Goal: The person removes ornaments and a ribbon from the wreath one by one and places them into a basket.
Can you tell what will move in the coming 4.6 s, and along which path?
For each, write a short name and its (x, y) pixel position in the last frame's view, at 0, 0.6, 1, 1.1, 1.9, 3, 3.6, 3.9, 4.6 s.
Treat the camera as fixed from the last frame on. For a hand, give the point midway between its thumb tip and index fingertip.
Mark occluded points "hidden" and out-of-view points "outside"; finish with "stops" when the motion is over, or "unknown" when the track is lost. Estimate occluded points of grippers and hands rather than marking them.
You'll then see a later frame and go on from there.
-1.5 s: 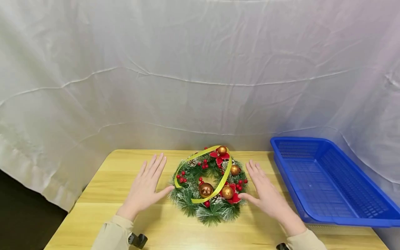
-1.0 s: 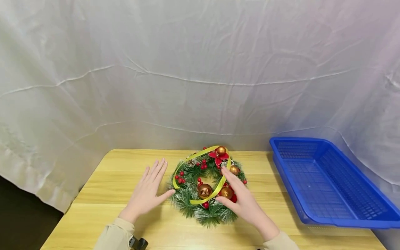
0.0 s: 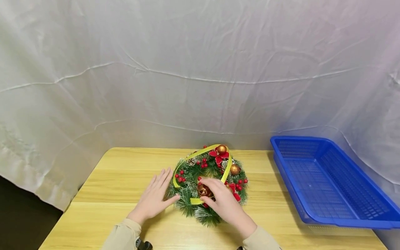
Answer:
large shiny copper bauble: (204, 190) (204, 192) (204, 194) (204, 193) (203, 194) (218, 178) (245, 177) (252, 178) (267, 179)
right hand: (201, 189) (200, 190) (199, 194) (199, 194) (199, 191) (216, 177) (242, 175) (250, 176) (266, 176)

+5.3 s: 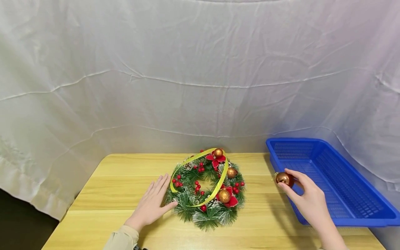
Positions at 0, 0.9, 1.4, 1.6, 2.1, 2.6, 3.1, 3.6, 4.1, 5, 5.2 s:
large shiny copper bauble: (285, 181) (311, 185) (315, 190) (316, 191) (314, 193) (310, 200) (306, 199) (303, 202) stops
right hand: (282, 178) (309, 182) (312, 187) (312, 188) (310, 188) (305, 193) (301, 196) (302, 187) (285, 178) (224, 194) (223, 194)

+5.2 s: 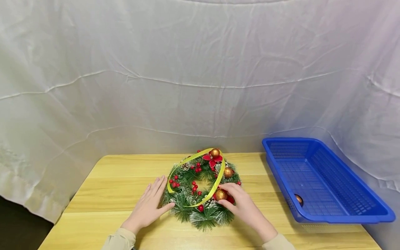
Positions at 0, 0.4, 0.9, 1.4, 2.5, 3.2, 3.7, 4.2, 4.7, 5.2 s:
gold glitter bauble: (221, 195) (222, 195) (229, 189) (249, 182) (291, 183) (309, 185) (320, 185) (330, 187) (329, 189) (320, 192)
right hand: (220, 194) (220, 195) (227, 190) (249, 181) (289, 183) (306, 185) (317, 184) (327, 186) (326, 188) (319, 190)

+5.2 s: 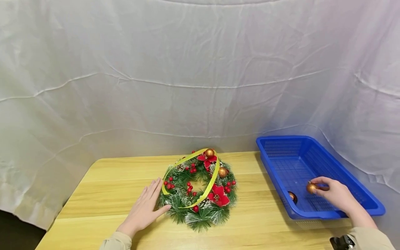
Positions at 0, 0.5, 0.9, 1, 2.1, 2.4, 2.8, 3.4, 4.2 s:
gold glitter bauble: (312, 188) (297, 184) stops
gold glitter bauble: (223, 172) (223, 172) (223, 172) (223, 172) (223, 172) (223, 172) (224, 171) (231, 170) (258, 165)
right hand: (313, 187) (310, 183) (295, 175) (284, 173) (224, 168) (222, 171) (223, 171) (231, 169) (258, 164)

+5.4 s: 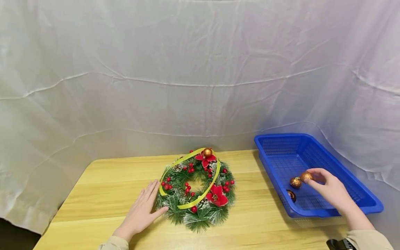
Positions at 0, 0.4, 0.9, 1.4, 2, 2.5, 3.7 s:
gold glitter bauble: (307, 177) (314, 181) (316, 185) (315, 192) (314, 196) stops
right hand: (305, 175) (313, 179) (315, 183) (316, 190) (311, 176) (273, 153) (210, 147)

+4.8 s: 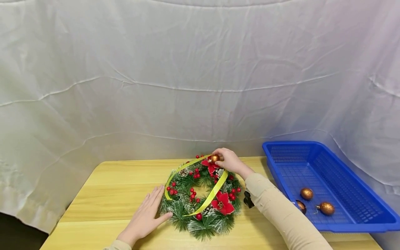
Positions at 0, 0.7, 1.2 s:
satin gold bauble: (214, 159) (216, 156) (221, 149)
right hand: (214, 159) (215, 156) (220, 151)

